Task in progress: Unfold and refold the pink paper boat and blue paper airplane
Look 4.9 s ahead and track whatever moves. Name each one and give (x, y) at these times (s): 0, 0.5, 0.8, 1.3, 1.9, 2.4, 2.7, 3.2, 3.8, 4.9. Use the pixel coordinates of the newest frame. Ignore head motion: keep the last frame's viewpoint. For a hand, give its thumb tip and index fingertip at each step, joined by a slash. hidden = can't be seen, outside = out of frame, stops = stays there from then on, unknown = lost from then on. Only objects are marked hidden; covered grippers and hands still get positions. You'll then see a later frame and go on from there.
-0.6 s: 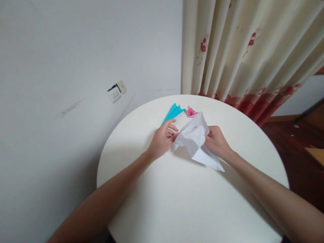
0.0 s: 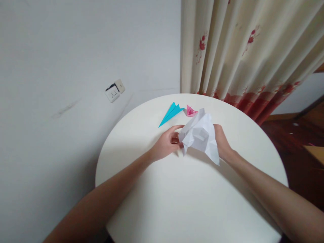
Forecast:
white creased paper sheet: (200, 135) (188, 126) (188, 125) (179, 117) (177, 118) (191, 134) (194, 138) (195, 135) (193, 137) (178, 149)
left hand: (184, 147)/(185, 128) (172, 130)/(173, 125) (170, 128)/(173, 123) (162, 121)/(159, 115) (160, 126)/(163, 120) (179, 138)/(173, 120) (180, 142)/(179, 141) (175, 135)/(175, 137) (179, 145)/(174, 147) (189, 157)/(193, 145)
right hand: (199, 130)/(206, 139) (213, 116)/(215, 106) (197, 130)/(203, 109) (206, 125)/(203, 117) (207, 130)/(204, 136) (201, 128)/(202, 130) (199, 133)/(199, 135) (203, 126)/(203, 130) (204, 127)/(204, 130) (194, 136)/(192, 129)

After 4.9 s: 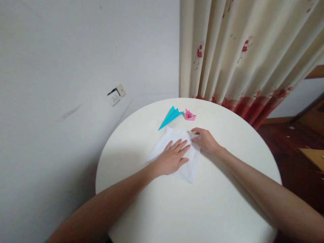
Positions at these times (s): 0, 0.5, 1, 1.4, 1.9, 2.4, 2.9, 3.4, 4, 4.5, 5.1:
white creased paper sheet: (176, 150) (183, 152) (178, 167) (171, 166) (136, 143) (139, 124) (143, 123) stops
blue paper airplane: (171, 116) (171, 116) (171, 116) (171, 116) (171, 116) (171, 116) (174, 114) (184, 109) (190, 125) (195, 122) (190, 121)
left hand: (188, 159)/(191, 147) (175, 149)/(176, 138) (173, 150)/(176, 140) (164, 153)/(162, 141) (136, 138)/(136, 130) (137, 119)/(137, 114) (169, 123)/(169, 124) (172, 119)/(172, 123) (178, 132)/(178, 132) (185, 141)/(188, 128) (178, 134)/(175, 144)
right hand: (192, 139)/(190, 132) (179, 149)/(180, 137) (173, 158)/(170, 143) (185, 141)/(186, 131) (186, 141)/(186, 134) (186, 139)/(186, 132) (187, 140)/(186, 134) (183, 132)/(179, 132) (185, 133)/(185, 135) (187, 132)/(186, 132) (186, 133)/(186, 136)

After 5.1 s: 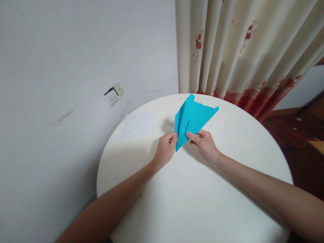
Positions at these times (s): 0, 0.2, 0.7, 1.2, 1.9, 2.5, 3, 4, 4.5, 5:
blue paper airplane: (191, 119) (190, 120) (191, 121) (191, 116) (181, 119) (180, 122) (174, 120) (193, 153) (181, 151) (178, 152)
left hand: (179, 134)/(177, 145) (177, 131)/(177, 132) (178, 132)/(177, 126) (168, 127)/(167, 132) (175, 131)/(173, 125) (169, 127)/(164, 122) (154, 124)/(157, 118) (181, 138)/(178, 128) (163, 126)/(164, 132) (160, 125)/(163, 126)
right hand: (187, 133)/(187, 135) (189, 132)/(188, 134) (186, 133)/(185, 135) (196, 125)/(196, 128) (207, 115)/(206, 116) (187, 136)/(185, 138) (205, 121)/(203, 121) (202, 121)/(203, 123) (199, 124)/(198, 125) (193, 126)/(197, 131)

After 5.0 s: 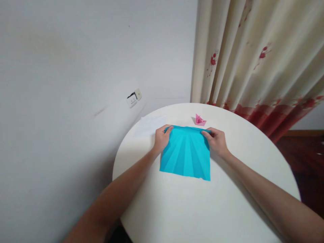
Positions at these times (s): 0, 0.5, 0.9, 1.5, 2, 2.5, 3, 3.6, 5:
blue paper airplane: (186, 153) (160, 130) (155, 124) (155, 123) (151, 124) stops
pink paper boat: (200, 121) (200, 121) (200, 121) (200, 121) (202, 119) (197, 135) (189, 142) (189, 130) (189, 134)
left hand: (173, 127)/(175, 129) (157, 111)/(154, 119) (158, 111)/(155, 112) (165, 116)/(163, 112) (199, 118)/(201, 118) (195, 130)/(196, 133) (189, 136)/(189, 138) (180, 125)/(178, 127) (185, 128)/(183, 130)
right hand: (202, 132)/(205, 137) (204, 130)/(203, 139) (200, 133)/(201, 140) (201, 134)/(201, 140) (209, 129)/(206, 135) (204, 132)/(201, 133) (193, 147)/(189, 148) (204, 133)/(203, 133) (200, 134)/(198, 127)

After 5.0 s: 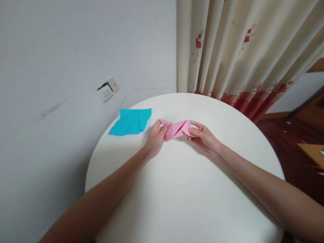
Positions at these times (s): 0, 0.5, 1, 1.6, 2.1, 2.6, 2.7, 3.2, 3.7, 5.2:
pink paper boat: (177, 130) (174, 129) (177, 138) (179, 143) (183, 140) (183, 129) (185, 128) (184, 129) (185, 122) (178, 113)
left hand: (171, 123)/(169, 126) (162, 119)/(159, 121) (171, 129)/(173, 130) (171, 137)/(177, 139) (176, 145)/(179, 148) (175, 132)/(172, 125) (178, 133)/(168, 120) (174, 126)/(171, 123) (176, 126)/(178, 126) (170, 124)/(171, 124)
right hand: (189, 129)/(186, 121) (190, 132)/(186, 125) (189, 127)/(183, 126) (183, 140)/(188, 145) (187, 134)/(191, 140) (193, 129)/(194, 135) (196, 126)/(196, 132) (196, 122)/(198, 130) (203, 117)/(203, 124) (191, 126)/(191, 124)

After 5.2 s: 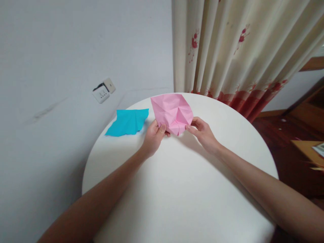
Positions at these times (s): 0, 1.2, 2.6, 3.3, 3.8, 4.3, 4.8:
pink paper boat: (173, 113) (178, 126) (175, 129) (187, 119) (186, 134) (177, 129) (121, 122)
left hand: (166, 124)/(167, 124) (166, 127)/(168, 116) (168, 128)/(166, 123) (163, 130)/(161, 123) (172, 133)/(167, 125) (159, 128)/(160, 118) (115, 118)/(116, 113)
right hand: (187, 126)/(187, 124) (190, 122)/(196, 129) (187, 131)/(184, 125) (216, 108)/(211, 107) (199, 119)/(197, 116) unknown

